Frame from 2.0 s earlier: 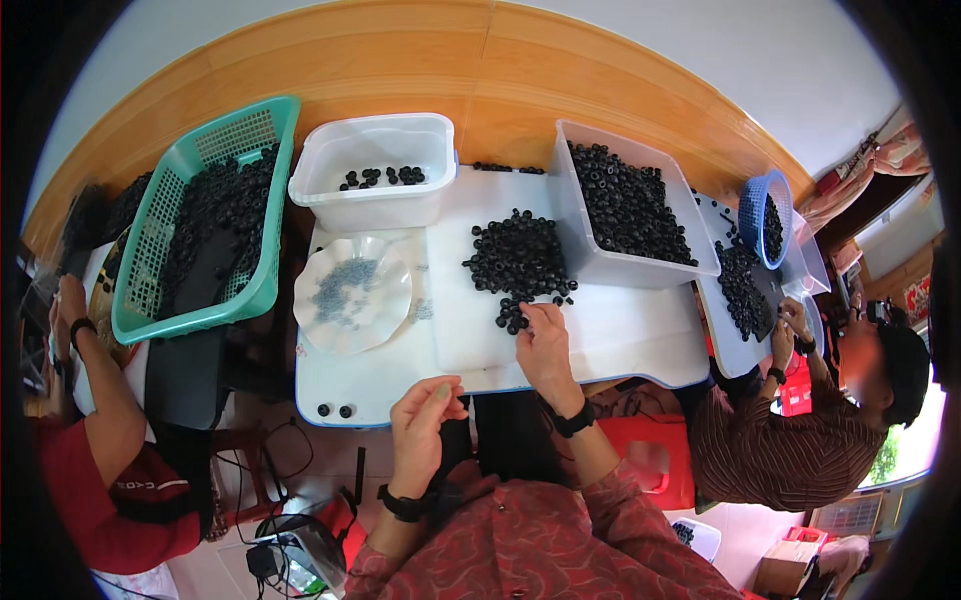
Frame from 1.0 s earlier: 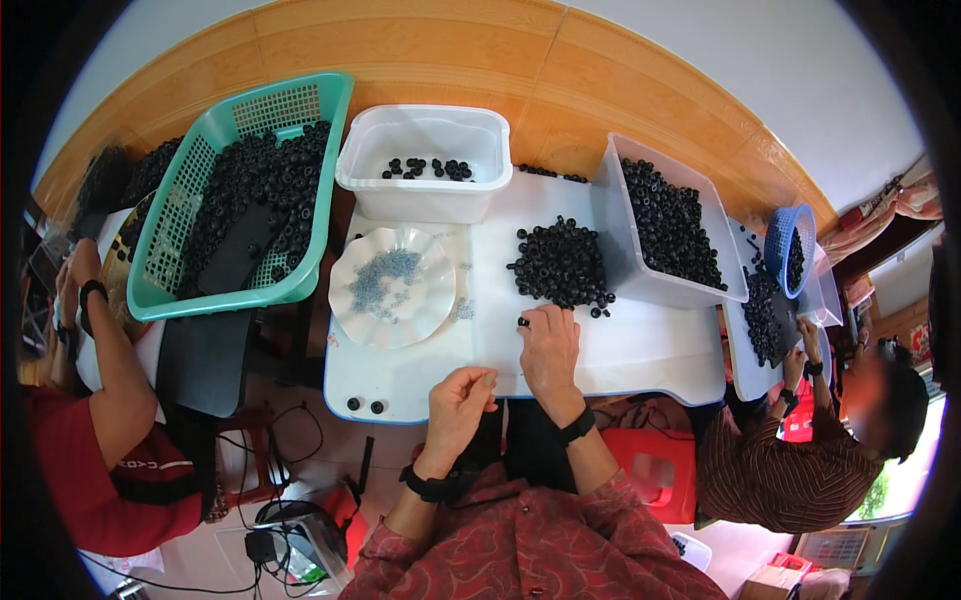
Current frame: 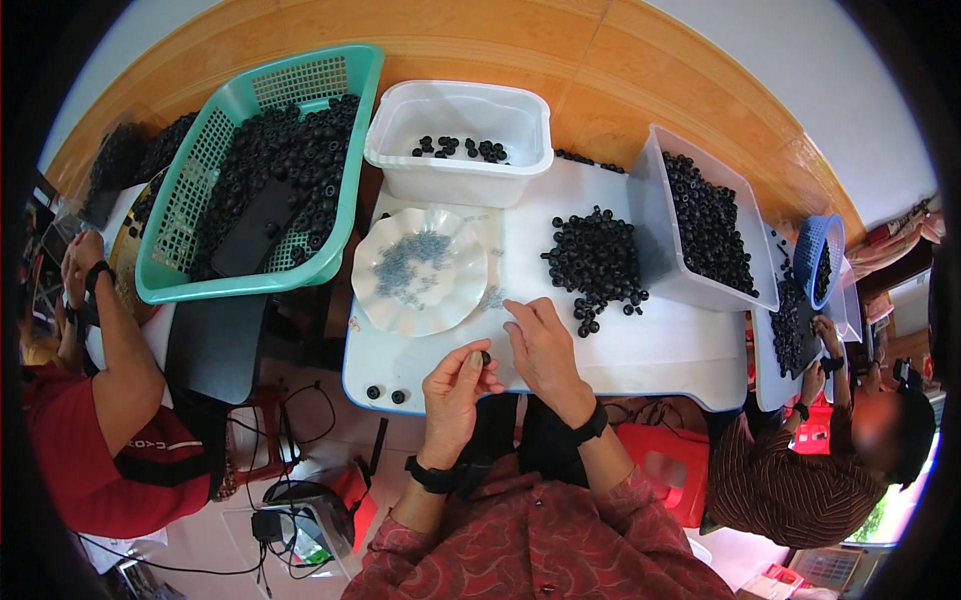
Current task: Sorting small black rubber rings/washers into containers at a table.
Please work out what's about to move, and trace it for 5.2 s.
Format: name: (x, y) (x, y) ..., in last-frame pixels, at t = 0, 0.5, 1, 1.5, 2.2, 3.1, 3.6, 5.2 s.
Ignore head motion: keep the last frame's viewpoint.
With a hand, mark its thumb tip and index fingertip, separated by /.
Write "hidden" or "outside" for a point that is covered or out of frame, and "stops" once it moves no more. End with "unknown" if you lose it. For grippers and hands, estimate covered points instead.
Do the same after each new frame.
black round ring: (483, 357) (478, 360) (489, 365) (503, 365) (512, 366) (527, 371) (535, 378) (547, 374)
left hand: (475, 356)/(485, 344) (466, 357)/(481, 345) (473, 361)/(488, 352) (483, 363)/(498, 352) (488, 362)/(505, 352) (506, 368)/(518, 359) (512, 374)/(523, 363) (521, 369)/(538, 364)
right hand: (512, 330)/(510, 315) (504, 322)/(506, 316) (534, 336)/(538, 327) (558, 341)/(558, 331) (538, 343)/(535, 324) (536, 378)/(542, 370) (537, 383)/(543, 376) (608, 322)/(604, 309)

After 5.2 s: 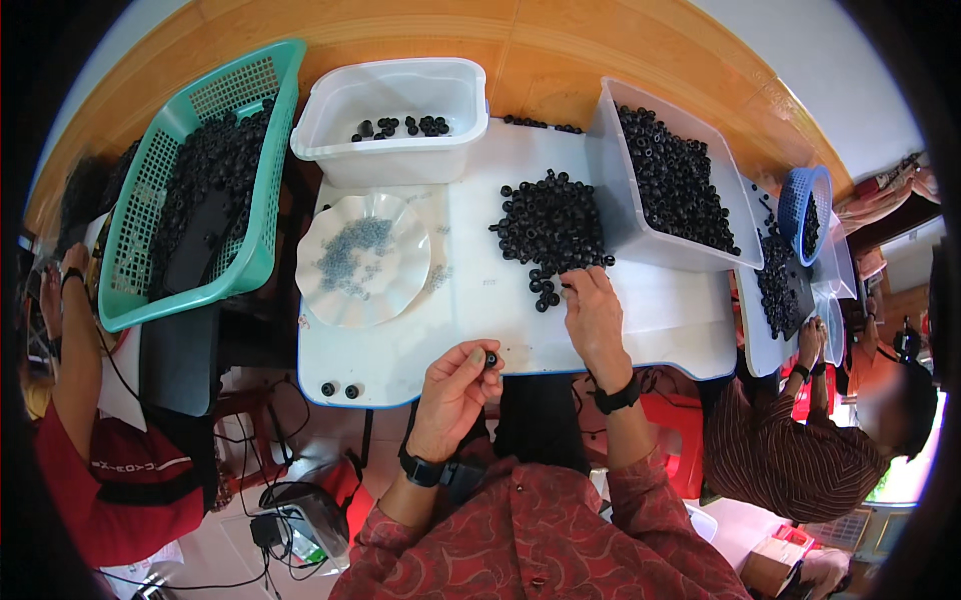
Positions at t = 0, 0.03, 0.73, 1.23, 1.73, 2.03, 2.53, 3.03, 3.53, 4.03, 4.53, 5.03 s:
small black plug: (566, 286) (566, 286) (554, 321) (517, 353) (510, 357) (508, 358) (506, 359) stops
left hand: (476, 352)/(494, 345) (476, 353)/(493, 345) (478, 353)/(495, 346) (482, 357)/(498, 350) (481, 356)/(496, 348) (479, 356)/(496, 346) (481, 356)/(496, 346) (481, 360)/(494, 346) (482, 364)/(494, 351) stops
right hand: (572, 292)/(567, 279) (572, 292)/(568, 279) (560, 324)/(552, 310) (525, 355)/(516, 345) (516, 364)/(511, 350) stops

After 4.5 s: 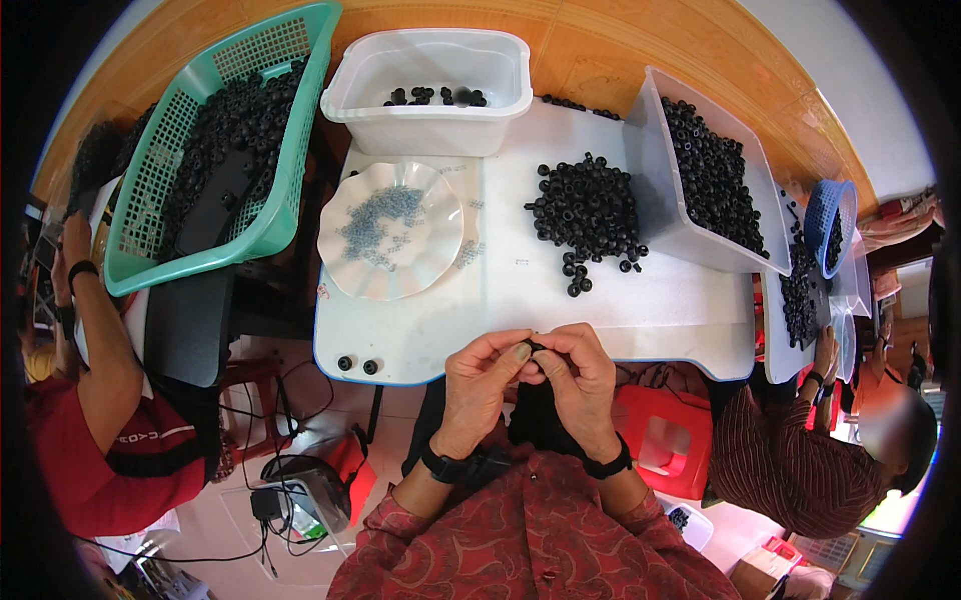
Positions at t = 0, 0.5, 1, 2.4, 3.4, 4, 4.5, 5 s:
tiny metal spring: hidden hidden hidden hidden hidden hidden (573, 336) (591, 325)
left hand: (521, 346)/(528, 332) (515, 349)/(525, 336) (523, 356)/(522, 336) (506, 352)/(522, 339) (484, 176)/(489, 177) (503, 266)/(501, 260) (565, 334)/(564, 330) (563, 302)/(561, 283)
right hand: (543, 352)/(542, 339) (541, 350)/(539, 341) (529, 356)/(530, 345) (506, 368)/(522, 323) (567, 355)/(570, 337) (558, 352)/(559, 340) (583, 344)/(581, 332) (596, 330)/(596, 323)

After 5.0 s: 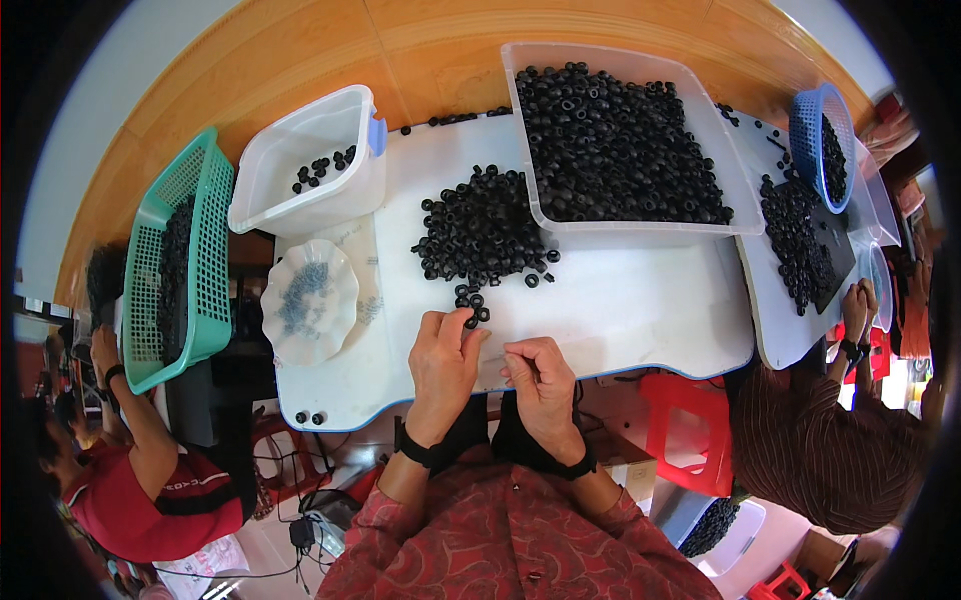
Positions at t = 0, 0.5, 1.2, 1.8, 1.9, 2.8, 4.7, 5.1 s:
black round ring: (470, 321) (465, 337) (443, 363) (431, 384) (433, 388) (427, 379) (405, 381) (408, 376)
tiny metal spring: (506, 351) (504, 350) (456, 369) (439, 387) hidden hidden hidden hidden
left hand: (478, 331)/(467, 314) (467, 344)/(464, 325) (434, 364)/(448, 346) (428, 384)/(437, 369) (431, 386)/(441, 374) (421, 379)/(436, 367) (399, 379)/(414, 368) (400, 376)/(413, 363)
right hand: (513, 356)/(512, 348) (511, 358)/(510, 348) (469, 373)/(470, 350) (448, 386)/(441, 366) (448, 389)/(443, 370) (522, 292)/(513, 280) (440, 385)/(435, 373) (429, 397)/(422, 385)

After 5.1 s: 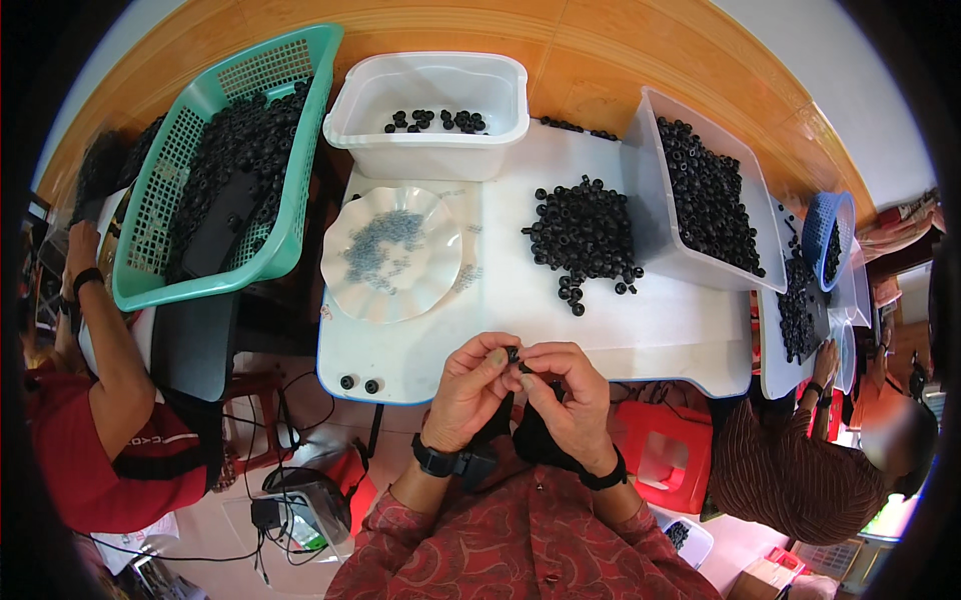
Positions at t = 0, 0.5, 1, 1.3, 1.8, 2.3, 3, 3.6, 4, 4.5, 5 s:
small black plug: (524, 367) (532, 359) (542, 352) (542, 351) (537, 352) (525, 368) (532, 358) stops
left hand: (497, 352)/(511, 341) (500, 353)/(515, 342) (504, 357)/(524, 345) (509, 360)/(530, 348) (508, 359)/(528, 346) (505, 354)/(523, 342) stops
right hand: (532, 376)/(533, 362) (538, 367)/(537, 355) (547, 360)/(546, 342) (546, 363)/(543, 338) (544, 362)/(540, 341) (531, 374)/(532, 359) (539, 365)/(534, 350) stops

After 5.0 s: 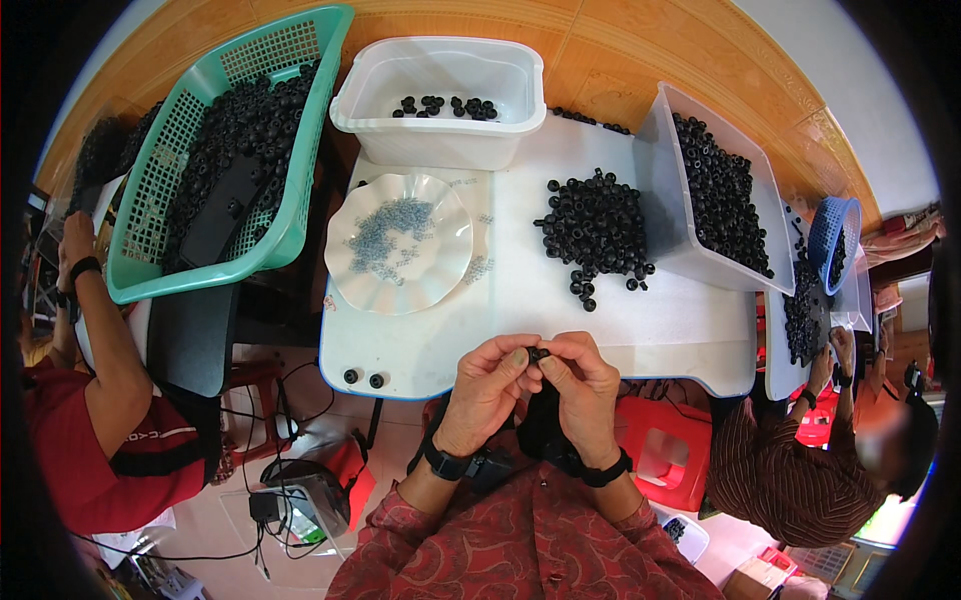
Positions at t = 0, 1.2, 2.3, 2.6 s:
right hand: (545, 361)/(544, 347) (537, 369)/(542, 358) (535, 372)/(542, 358) (532, 382)/(546, 366)

